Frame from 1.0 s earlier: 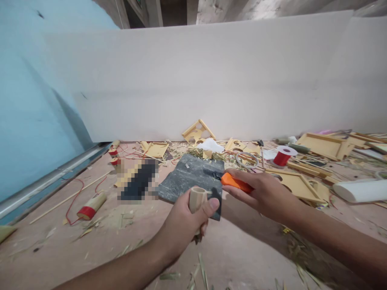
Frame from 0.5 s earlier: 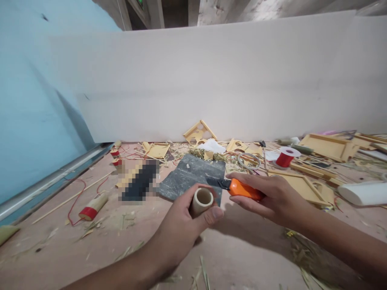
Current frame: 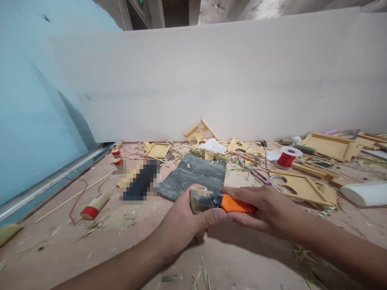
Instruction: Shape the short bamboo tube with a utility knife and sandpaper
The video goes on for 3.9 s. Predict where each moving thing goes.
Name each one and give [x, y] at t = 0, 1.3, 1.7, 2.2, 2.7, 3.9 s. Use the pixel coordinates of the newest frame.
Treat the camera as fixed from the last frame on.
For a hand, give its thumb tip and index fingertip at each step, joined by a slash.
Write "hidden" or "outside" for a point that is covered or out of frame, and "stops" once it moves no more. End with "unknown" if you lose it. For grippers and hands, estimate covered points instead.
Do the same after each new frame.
orange utility knife: [231, 204] [230, 206] [228, 194] [228, 204] [228, 208] [236, 185]
left hand: [230, 210]/[213, 200] [228, 206]/[212, 204] [215, 187]/[203, 205] [225, 202]/[210, 204] [229, 210]/[211, 205] [211, 193]/[204, 198]
right hand: [229, 214]/[220, 199] [224, 217]/[226, 212] [223, 202]/[225, 191] [222, 214]/[222, 208] [222, 218]/[223, 211] [226, 188]/[227, 190]

